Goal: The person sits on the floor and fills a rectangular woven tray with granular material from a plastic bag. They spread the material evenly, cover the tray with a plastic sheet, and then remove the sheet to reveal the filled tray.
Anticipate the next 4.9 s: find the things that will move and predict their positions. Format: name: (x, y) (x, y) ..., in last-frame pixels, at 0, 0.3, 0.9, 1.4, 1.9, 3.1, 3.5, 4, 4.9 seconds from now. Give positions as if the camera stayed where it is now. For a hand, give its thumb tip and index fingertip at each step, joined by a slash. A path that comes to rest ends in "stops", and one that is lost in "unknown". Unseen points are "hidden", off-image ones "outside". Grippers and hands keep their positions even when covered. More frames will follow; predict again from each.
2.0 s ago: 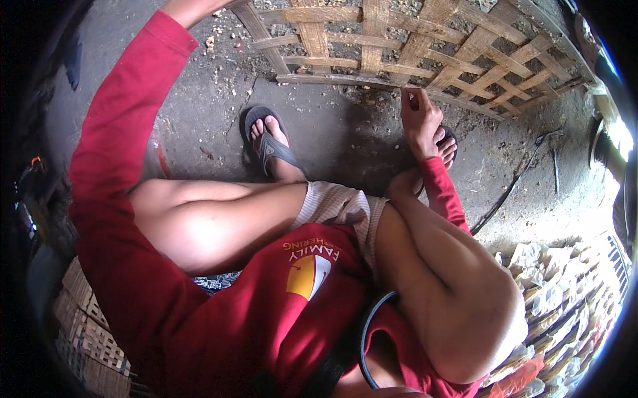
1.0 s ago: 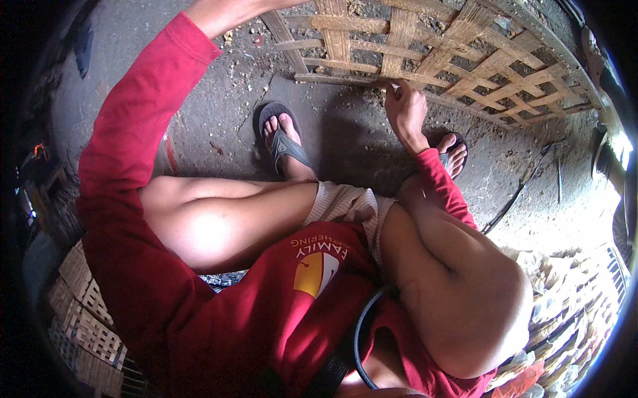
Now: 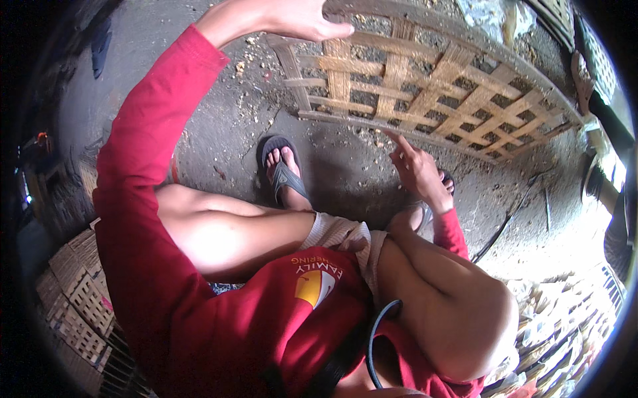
woven bamboo tray: (424, 85) (412, 72) (430, 10) (425, 84) (439, 35) (420, 126) (419, 124) (419, 128) (437, 126)
left hand: (347, 24)/(361, 7) (326, 28)/outside outside (321, 113)/(360, 76) (343, 13)/(345, 4) (328, 60)/(318, 49) (331, 53)/(322, 39) (326, 55)/(313, 42) (362, 42)/(333, 21)
right hand: (389, 153)/(394, 153) (458, 122)/(460, 91) (530, 70)/(535, 57) (461, 163)/(460, 134) (525, 95)/(520, 85) (487, 114)/(483, 104) (501, 129)/(512, 119) (505, 120)/(508, 96) (519, 115)/(515, 101)

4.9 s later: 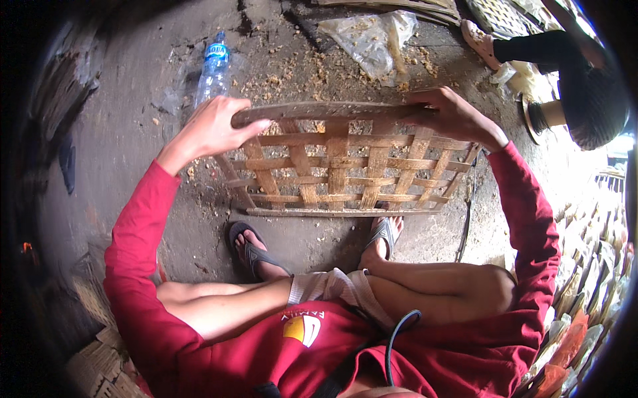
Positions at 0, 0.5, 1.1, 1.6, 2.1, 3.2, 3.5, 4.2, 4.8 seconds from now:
woven bamboo tray: (344, 164) (337, 169) (338, 168) (340, 166) (338, 166) (354, 165) (345, 166) (346, 151) (349, 148)
left hand: (265, 126)/(243, 116) (361, 115)/(346, 103) (357, 123)/(345, 114) (351, 124)/(341, 104) (351, 128)/(341, 100) (339, 127)/(330, 113) (338, 126)/(328, 115) (291, 119)/(286, 113) (324, 104)/(316, 97)
right hand: (409, 118)/(404, 108) (401, 124)/(393, 101) (414, 131)/(413, 106) (423, 129)/(421, 105) (426, 123)/(429, 110) (429, 127)/(424, 114) (434, 123)/(429, 113) (406, 102)/(413, 87) (387, 109)/(415, 93)

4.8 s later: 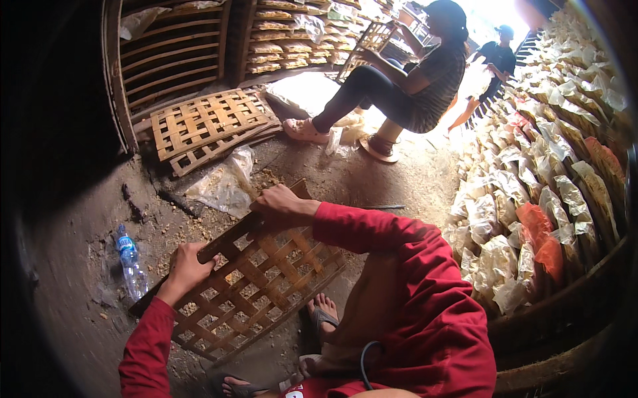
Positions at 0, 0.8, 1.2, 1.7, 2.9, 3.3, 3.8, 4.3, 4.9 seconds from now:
woven bamboo tray: (249, 279) (229, 293) (218, 300) (218, 307) (233, 298) (238, 293) (231, 293) (218, 291) (234, 283)
left hand: (217, 259)/(209, 256) (185, 285)/(180, 278) (201, 287)/(181, 288) (201, 295)/(191, 286) (190, 304)/(180, 296) (181, 304)/(169, 298) (166, 307)/(155, 294) (154, 317)/(142, 308) (165, 296)/(157, 288)
right hand: (256, 238)/(268, 215) (239, 236)/(256, 213) (264, 239)/(262, 229) (276, 242)/(277, 233) (272, 252)/(270, 242) (270, 250)/(266, 239) (251, 256)/(250, 244) (231, 254)/(229, 244) (271, 225)/(273, 214)

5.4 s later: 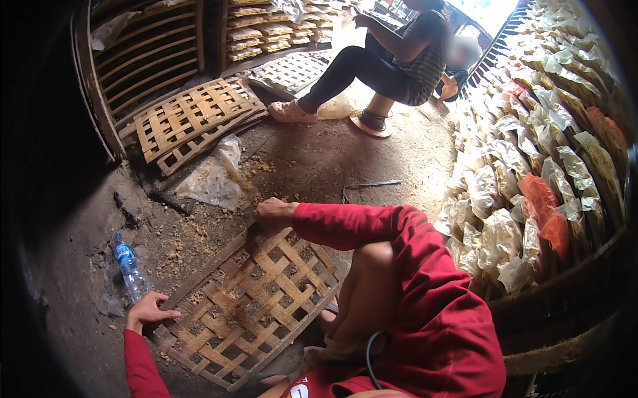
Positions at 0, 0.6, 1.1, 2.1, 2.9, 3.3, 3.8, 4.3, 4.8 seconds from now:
woven bamboo tray: (249, 303) (253, 297) (253, 300) (248, 304) (258, 313) (265, 303) (262, 299) (253, 290) (245, 297)
left hand: (179, 317)/(171, 308) (177, 312)/(167, 309) (175, 302)/(173, 299) (182, 298)/(179, 291) (185, 312)/(183, 303) (189, 331)/(178, 320) (185, 325)/(175, 315) (177, 309)/(165, 298) (179, 293)/(168, 286)
right hand: (263, 234)/(268, 223) (270, 236)/(268, 228) (261, 234)/(260, 223) (259, 235)/(254, 227) (260, 247)/(245, 240) (256, 254)/(244, 248) (253, 249)/(242, 242) (245, 232)/(240, 226) (255, 217)/(251, 212)

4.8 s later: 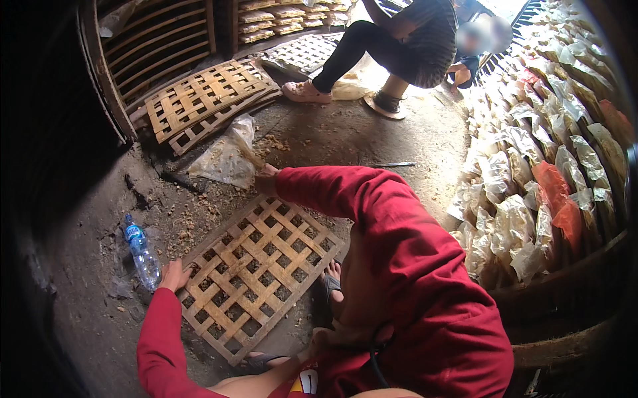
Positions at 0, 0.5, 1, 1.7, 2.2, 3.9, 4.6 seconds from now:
left hand: (189, 271)/(178, 264) (196, 279)/(187, 269) (193, 283)/(184, 273) (192, 278)/(181, 266) (186, 276)/(179, 264) (147, 369)/(147, 367) (139, 340)/(132, 335)
right hand: (269, 194)/(264, 189) (226, 197)/(225, 193) (198, 214)/(198, 210) (185, 213)/(188, 210) (159, 217)/(163, 216) (277, 193)/(276, 190) (281, 171)/(281, 156)

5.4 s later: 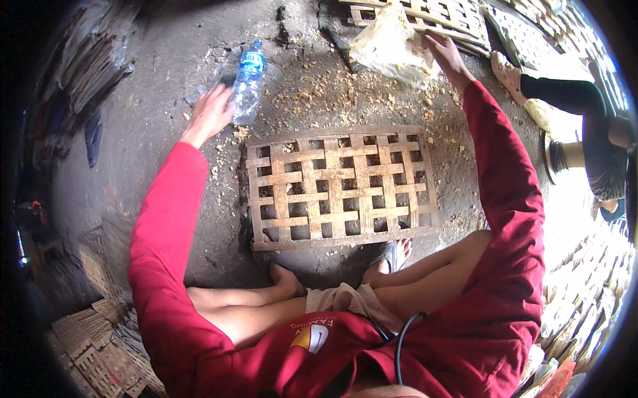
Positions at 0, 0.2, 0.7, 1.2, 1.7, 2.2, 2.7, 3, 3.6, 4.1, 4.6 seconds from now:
translucent plastic bag: (393, 50) (397, 53) (406, 71) (379, 45) (354, 71) (349, 80) (347, 77) (349, 76) (348, 71) (337, 69) (349, 63)
left hand: (232, 104)/(231, 90) (306, 67)/(295, 43) (376, 55)/(376, 53) outside (362, 10)/outside (367, 12)/outside (354, 5)/(359, 1) (366, 2)/outside outside outside outside
right hand: (423, 38)/(421, 39) (447, 23)/(448, 29) (484, 26)/(483, 13) (483, 22)/(480, 22) (368, 24)/outside (373, 8)/outside (370, 9)/outside (384, 4)/(381, 4) outside/(382, 1) outside/(379, 3) outside/(387, 8)

